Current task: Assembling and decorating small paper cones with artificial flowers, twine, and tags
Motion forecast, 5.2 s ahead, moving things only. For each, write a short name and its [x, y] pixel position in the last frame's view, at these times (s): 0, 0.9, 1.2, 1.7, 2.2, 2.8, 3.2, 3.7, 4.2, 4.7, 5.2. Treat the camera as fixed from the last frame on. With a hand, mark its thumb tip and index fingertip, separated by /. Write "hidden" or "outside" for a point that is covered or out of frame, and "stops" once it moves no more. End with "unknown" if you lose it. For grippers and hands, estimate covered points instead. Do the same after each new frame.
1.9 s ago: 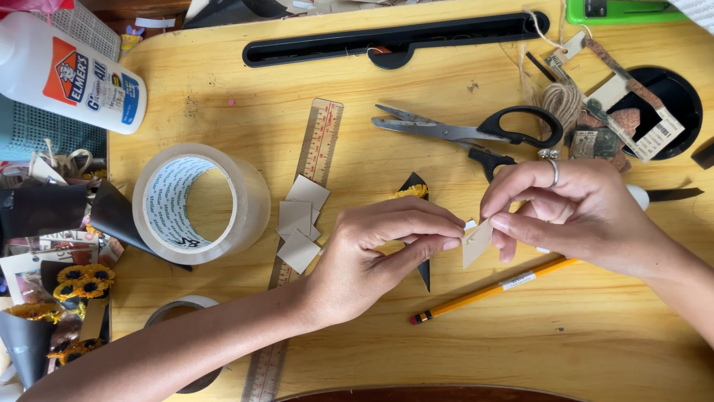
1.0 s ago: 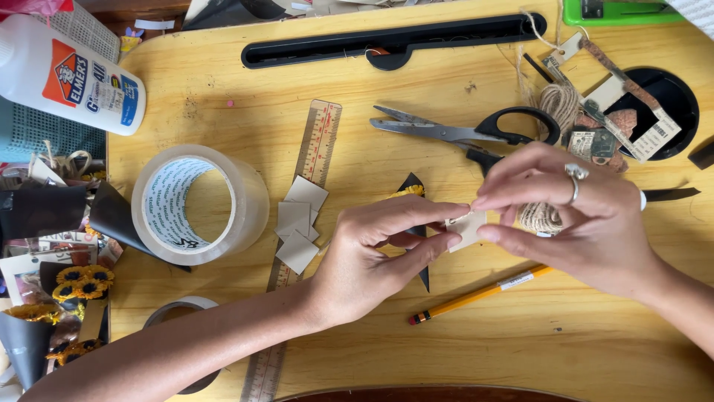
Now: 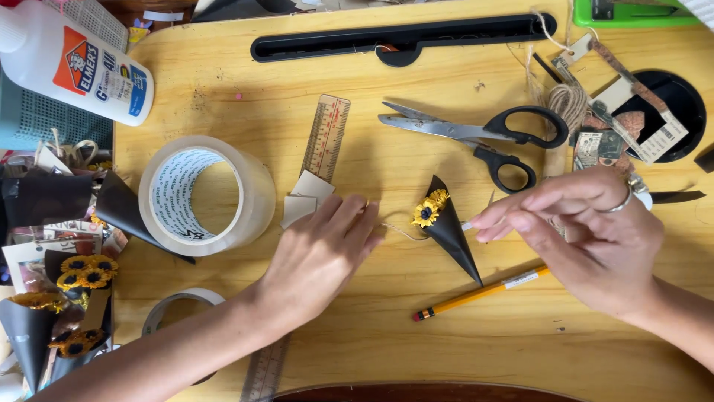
black paper cone with four sunflowers: [444, 223] [429, 209] [425, 210] [431, 217] [420, 229] [416, 230] [424, 233] [419, 223] [426, 221] [420, 245] [427, 252]
small beige tag with punched hole: [490, 205] [470, 195] [466, 202] [458, 213] [450, 225] [448, 223] [454, 219] [448, 228] [456, 238] [448, 260] [447, 272]
short piece of twine: [402, 232] [393, 216] [415, 208] [429, 184] [445, 215] [442, 201] [445, 221] [444, 238] [444, 236] [432, 233] [434, 239]
left hand: [379, 232]/[370, 216] [370, 214]/[354, 222] [400, 205]/[413, 214] [430, 207]/[434, 208] [444, 222]/[455, 215] [435, 213]/[431, 208] [434, 222]/[431, 210] [439, 237]/[441, 235] [431, 244]/[436, 244] [424, 248]/[427, 247] [410, 258]/[418, 244]
right hand: [516, 224]/[531, 205] [496, 211]/[480, 198] [470, 208]/[455, 189] [460, 215]/[449, 196] [450, 233]/[439, 212] [453, 204]/[455, 197] [452, 225]/[451, 221] [461, 233]/[450, 212] [462, 233]/[453, 225] [433, 226]/[411, 221] [446, 240]/[422, 220]

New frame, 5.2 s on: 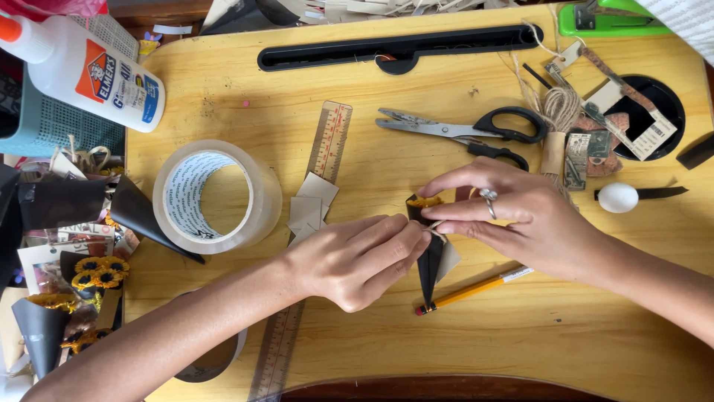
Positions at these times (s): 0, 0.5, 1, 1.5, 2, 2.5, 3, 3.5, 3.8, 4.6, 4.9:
black paper cone with four sunflowers: [428, 243] [410, 201] [416, 220] [404, 233] [406, 235] [403, 228] [406, 217] [405, 212] [404, 217] [407, 222] [410, 225]
short piece of twine: [435, 229] [419, 201] [418, 219] [429, 240] [426, 233] [418, 230] [427, 223] [418, 219] [417, 223] [419, 221] [427, 229]
left hand: [413, 248]/[421, 234] [382, 201]/[388, 193] [391, 211]/[385, 224] [406, 227]/[406, 244] [408, 240]/[430, 219] [411, 234]/[408, 200] [413, 239]/[428, 227] [417, 230]/[423, 220] [410, 233]/[418, 224] [408, 224]/[402, 215] [420, 243]/[420, 235]
right hand: [446, 231]/[423, 213] [470, 214]/[458, 204] [465, 226]/[472, 230] [449, 237]/[448, 235] [441, 234]/[427, 219] [435, 233]/[415, 216] [436, 229]/[432, 210] [433, 233]/[422, 205] [424, 219]/[420, 208] [443, 242]/[436, 234] [442, 232]/[438, 225]

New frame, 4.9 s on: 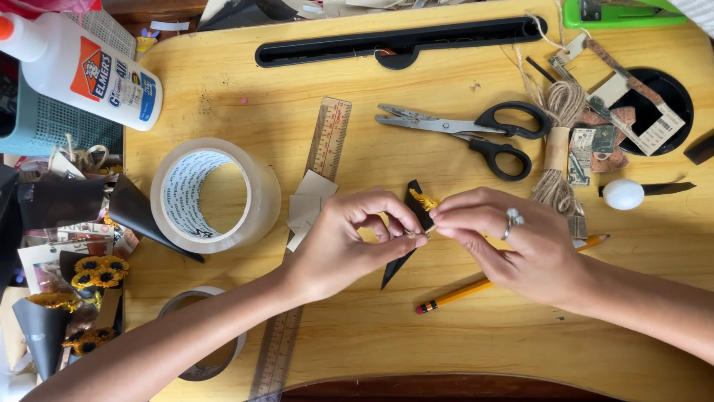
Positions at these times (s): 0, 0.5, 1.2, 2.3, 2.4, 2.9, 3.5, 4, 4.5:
black paper cone with four sunflowers: [412, 226] [419, 228] [414, 230] [415, 206] [420, 206] [418, 206] [425, 217] [431, 155] [423, 137]
small beige tag with punched hole: hidden hidden hidden hidden hidden hidden [440, 237] [457, 183] [464, 181]
short piece of twine: [430, 230] [428, 225] [424, 244] [412, 254] [412, 240] [423, 212] [405, 243] [405, 230] [416, 221]
left hand: [422, 243]/[422, 236] [415, 225]/[404, 219] [416, 244]/[413, 246] [405, 242]/[412, 232] [409, 235]/[414, 227] [398, 213]/[398, 216] [416, 229]/[421, 193] [438, 204]/[439, 153] [437, 186]/[434, 138]
right hand: [444, 233]/[440, 225] [454, 243]/[444, 238] [423, 231]/[424, 225] [419, 230]/[429, 231] [423, 226]/[433, 225] [440, 212]/[447, 217] [446, 210]/[440, 190] [465, 201]/[455, 165] [471, 203]/[469, 172]

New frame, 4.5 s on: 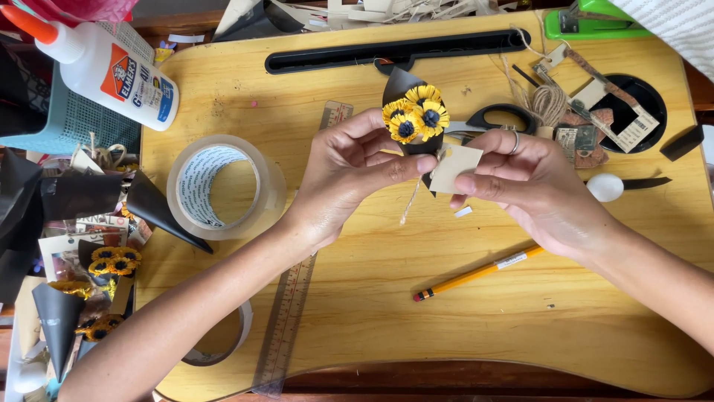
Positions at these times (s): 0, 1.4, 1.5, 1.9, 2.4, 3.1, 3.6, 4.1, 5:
black paper cone with four sunflowers: [416, 125] [415, 167] [420, 173] [444, 182] [473, 151] stops
small beige tag with punched hole: [455, 170] hidden hidden hidden [446, 185] stops
short piece of twine: [411, 201] hidden hidden [405, 214] [427, 192] stops
orange printed bookmark in plastic sleeve: hidden [93, 231] [93, 231] [93, 231] [93, 231] [91, 229] [10, 220] outside hidden
sunflower cone with gold ribbon: [113, 268] [113, 268] [113, 268] [113, 268] [113, 268] [113, 268] [113, 268] [113, 268] [64, 292]
left hand: [429, 168]/[426, 126] [415, 204]/[416, 158] [412, 207]/[404, 149] [421, 242]/[393, 143] [69, 254]/[51, 239] [80, 220]/[80, 223] outside [33, 230]/[47, 209] [47, 218]/[63, 225]
right hand: [461, 189]/[459, 162] [429, 207]/[430, 136] [432, 208]/[433, 171] [434, 221]/[435, 178] [465, 198]/[474, 154] [466, 192]/[472, 149] stops

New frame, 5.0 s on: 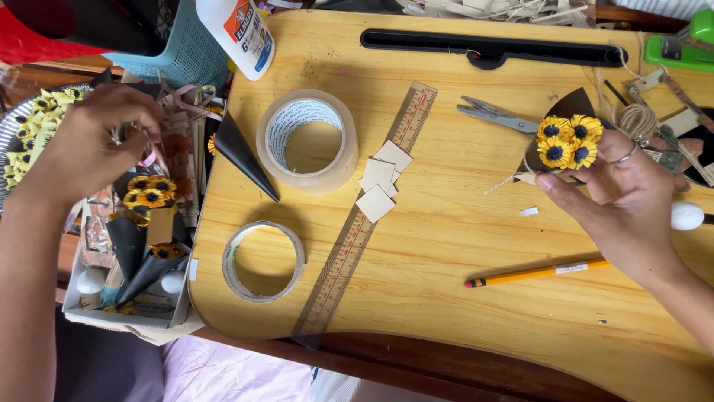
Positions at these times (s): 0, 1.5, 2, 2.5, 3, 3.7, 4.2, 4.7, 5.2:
black paper cone with four sunflowers: [564, 143] [562, 145] [561, 145] [551, 142] [558, 137] [562, 133] [593, 116] [542, 135] [543, 133]
small beige tag with punched hole: [527, 178] [524, 181] [523, 181] [519, 176] [521, 181] [526, 184] [555, 166] [508, 176] [518, 187]
short piece of twine: [504, 182] [503, 186] [502, 186] [498, 182] [499, 186] [529, 166] [561, 141] [510, 157] [515, 163]
brown collage bookmark with twine tie: [181, 151] [181, 151] [192, 172] [136, 34] [234, 62] [535, 147] [516, 105] [520, 102] [526, 121]
sunflower cone with gold ribbon: [151, 201] [152, 202] [185, 203] stops
left hand: [143, 134]/[155, 144] [155, 143]/[187, 129] [181, 141]/[188, 140] [17, 70]/[51, 21] unknown
right hand: [547, 182]/[561, 146] [544, 185]/[557, 149] [542, 184]/[553, 149] [536, 183]/[542, 145] [538, 186]/[545, 142] [542, 185]/[550, 144] [565, 157]/[579, 130] [523, 179]/[536, 150] [525, 176]/[540, 157]

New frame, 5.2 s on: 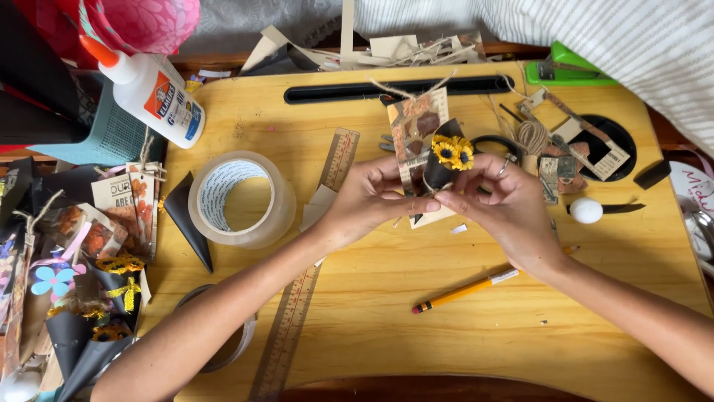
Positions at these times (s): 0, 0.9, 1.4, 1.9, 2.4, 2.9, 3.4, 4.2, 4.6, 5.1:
black paper cone with four sunflowers: [446, 160] [447, 175] [451, 172] [442, 178] [387, 125] [384, 129] [379, 130] [381, 159] [362, 167] [368, 170]
small beige tag with punched hole: [437, 210] [439, 221] [446, 219] [437, 223] [419, 167] [420, 172] [420, 166] [431, 180] [416, 174] [422, 181]
short piece of twine: [430, 190] [441, 206] [439, 202] [420, 184] [400, 166] [399, 173] [399, 173] [417, 212] [412, 195] [415, 201]
brown collage bookmark with twine tie: [422, 154] [425, 178] [421, 187] [423, 192] [393, 157] [394, 165] [396, 165] [419, 170] [419, 168] [422, 174]
left hand: [440, 210]/[439, 165] [441, 209]/[443, 179] [420, 173]/[426, 189] [445, 216]/[443, 188] [411, 154]/[403, 150] [409, 154]/[401, 157] [410, 154]/[402, 158] [425, 171]/[420, 174] [401, 152]/[401, 167] [399, 158]/[411, 162]
right hand: [441, 199]/[451, 180] [455, 187]/[462, 152] [459, 182]/[464, 147] [446, 194]/[457, 155] [430, 209]/[436, 199] [427, 220]/[427, 213] [432, 207]/[438, 187] [440, 192]/[446, 193] [436, 197]/[442, 181] [438, 196]/[444, 188]

